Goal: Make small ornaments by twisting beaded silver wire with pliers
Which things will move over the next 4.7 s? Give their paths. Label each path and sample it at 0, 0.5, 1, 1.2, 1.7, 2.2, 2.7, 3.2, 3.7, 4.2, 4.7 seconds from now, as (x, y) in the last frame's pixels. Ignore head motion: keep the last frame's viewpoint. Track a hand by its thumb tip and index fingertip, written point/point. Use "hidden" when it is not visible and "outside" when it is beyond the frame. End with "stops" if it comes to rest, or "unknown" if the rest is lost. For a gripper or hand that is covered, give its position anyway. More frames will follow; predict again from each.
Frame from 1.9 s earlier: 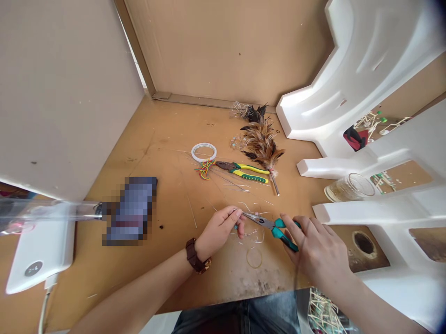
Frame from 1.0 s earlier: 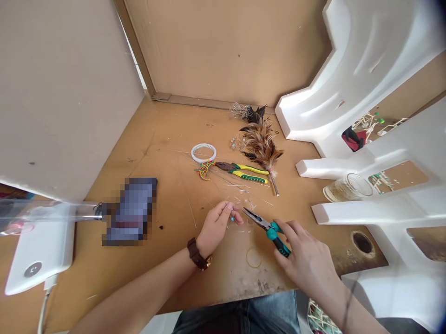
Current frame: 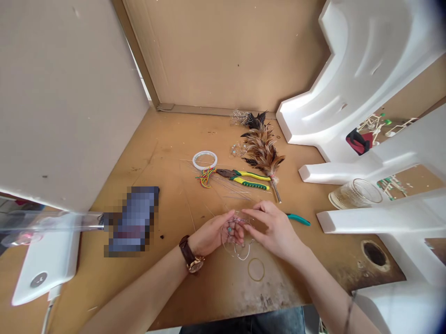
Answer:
beaded silver wire ornament: (236, 234) (240, 227) (244, 219) (245, 219) (244, 224) (242, 228) (244, 221) (242, 212) (244, 211) (246, 227) (241, 227)
left hand: (235, 211)/(244, 226) (237, 213)/(246, 215) (235, 212)/(236, 207) (229, 214)/(239, 205) (239, 229)/(243, 207) (234, 226)/(238, 215) (239, 226)/(234, 222) (237, 219)/(229, 214) (239, 224)/(231, 212) (239, 220)/(235, 212) (231, 210)/(233, 216)
right hand: (249, 225)/(243, 212) (249, 216)/(245, 216) (253, 209)/(254, 210) (254, 207)/(256, 208) (252, 214)/(246, 213) (248, 223)/(240, 211) (249, 224)/(244, 202) (259, 202)/(253, 196) (258, 205)/(253, 197) (253, 207)/(246, 206) (250, 213)/(245, 204)

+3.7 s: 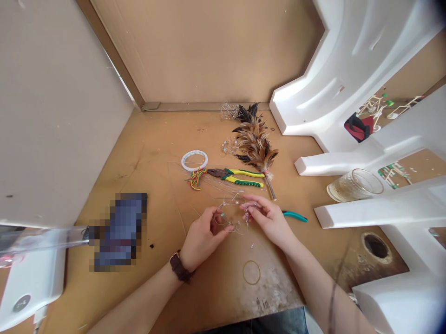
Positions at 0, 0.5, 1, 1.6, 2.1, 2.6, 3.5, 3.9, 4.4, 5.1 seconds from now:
beaded silver wire ornament: (235, 213) (238, 230) (233, 231) (232, 233) (234, 244) (236, 244) (236, 244) (235, 245) (235, 249) (236, 245)
left hand: (231, 227)/(222, 215) (229, 224)/(225, 215) (221, 213)/(225, 219) (222, 215)/(224, 222) (228, 227)/(225, 232) (228, 227)/(227, 230) (227, 224)/(226, 227) (226, 220)/(229, 217) (236, 223)/(234, 229) (234, 223)/(231, 228)
right hand: (248, 207)/(243, 198) (244, 209)/(237, 208) (241, 216)/(237, 206) (238, 221)/(236, 209) (249, 209)/(245, 206) (241, 195)/(240, 197) (242, 202)/(239, 200) (245, 216)/(242, 216) (239, 225)/(239, 225) (239, 222)/(239, 224)

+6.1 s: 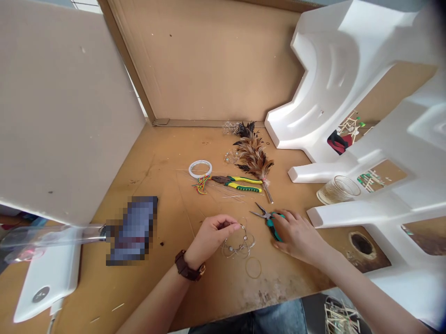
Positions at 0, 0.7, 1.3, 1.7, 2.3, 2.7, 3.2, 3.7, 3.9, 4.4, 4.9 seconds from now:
teal-handled needle-nose pliers: (270, 219) (271, 232) (267, 229) (267, 231) (275, 225) (279, 222) (264, 233) stops
left hand: (241, 226)/(238, 228) (239, 222)/(236, 228) (237, 223)/(234, 229) (238, 224)/(235, 230) (240, 226)/(236, 228) (237, 225)/(229, 237) stops
right hand: (275, 239)/(271, 217) (283, 231)/(276, 222) (283, 223)/(273, 216) (284, 224)/(273, 218) unknown

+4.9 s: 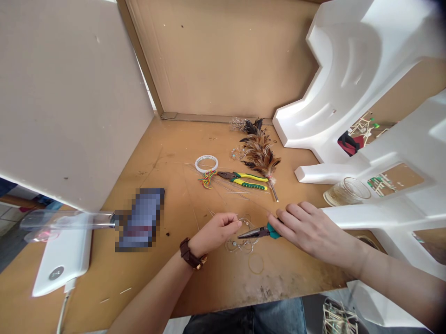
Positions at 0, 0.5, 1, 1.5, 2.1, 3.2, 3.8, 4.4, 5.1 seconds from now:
teal-handled needle-nose pliers: (268, 230) (270, 230) (280, 218) (274, 217) (282, 211) stops
beaded silver wire ornament: (240, 236) (242, 234) (242, 235) (242, 233) (244, 234) (239, 223) (236, 229) (237, 231) (246, 227)
left hand: (245, 222)/(233, 232) (242, 219)/(233, 230) (240, 217)/(235, 228) (240, 214)/(234, 223) (241, 218)/(239, 224) (232, 204)/(233, 212) (234, 206)/(236, 213) (236, 207)/(238, 213) (236, 215)/(241, 207)
right hand: (285, 225)/(269, 218) (287, 235)/(278, 228) (287, 228)/(283, 219) (276, 224)/(273, 211) (246, 215)/(241, 219) (258, 206)/(254, 207) (250, 215)/(244, 214) (249, 217)/(243, 218) (249, 214)/(247, 217)

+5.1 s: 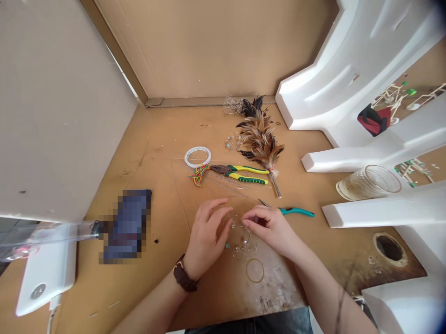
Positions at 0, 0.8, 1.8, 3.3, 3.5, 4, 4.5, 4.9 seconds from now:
beaded silver wire ornament: (240, 237) (232, 239) (239, 226) (238, 232) (240, 232) (236, 234) stops
left hand: (228, 223)/(233, 212) (231, 221)/(234, 218) (230, 223)/(237, 217) (232, 226)/(241, 224) (231, 223)/(235, 224) (229, 216)/(230, 220) (230, 216)/(229, 222) (227, 214)/(226, 220)
right hand: (244, 221)/(241, 224) (245, 218)/(244, 204) (245, 218)/(243, 218) (245, 224)/(242, 223) (246, 222)/(242, 224) (239, 225)/(238, 225) (240, 219)/(237, 225) (245, 212)/(241, 220)

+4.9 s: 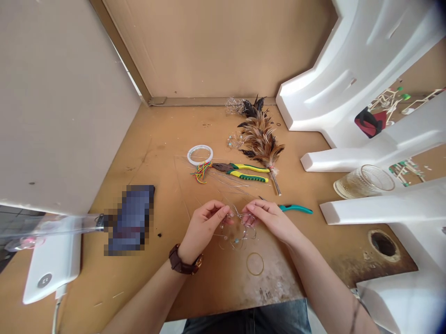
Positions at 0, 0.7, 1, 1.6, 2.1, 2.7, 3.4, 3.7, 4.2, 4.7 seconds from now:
teal-handled needle-nose pliers: (283, 209) (283, 209) (283, 209) (283, 209) (283, 209) (279, 217) (278, 217) (279, 217) (288, 221) (282, 211)
beaded silver wire ornament: (236, 228) (234, 228) (234, 228) (232, 228) (232, 228) (235, 230) (233, 242) (232, 243) (234, 244) (233, 230)
left hand: (230, 208)/(229, 214) (227, 204)/(226, 210) (227, 205)/(226, 210) (226, 204)/(226, 210) (227, 205)/(226, 211) (229, 210)/(228, 215) (229, 214)/(228, 221) (230, 214)/(228, 220) (233, 216)/(232, 223) (224, 204)/(224, 212)
right hand: (247, 206)/(243, 214) (248, 217)/(244, 213) (248, 216)/(244, 212) (249, 218)/(244, 212) (249, 220)/(244, 212) (280, 219)/(277, 205) (291, 230)/(283, 207) (292, 225)/(289, 216) (305, 230)/(291, 211) (289, 222)/(285, 216)

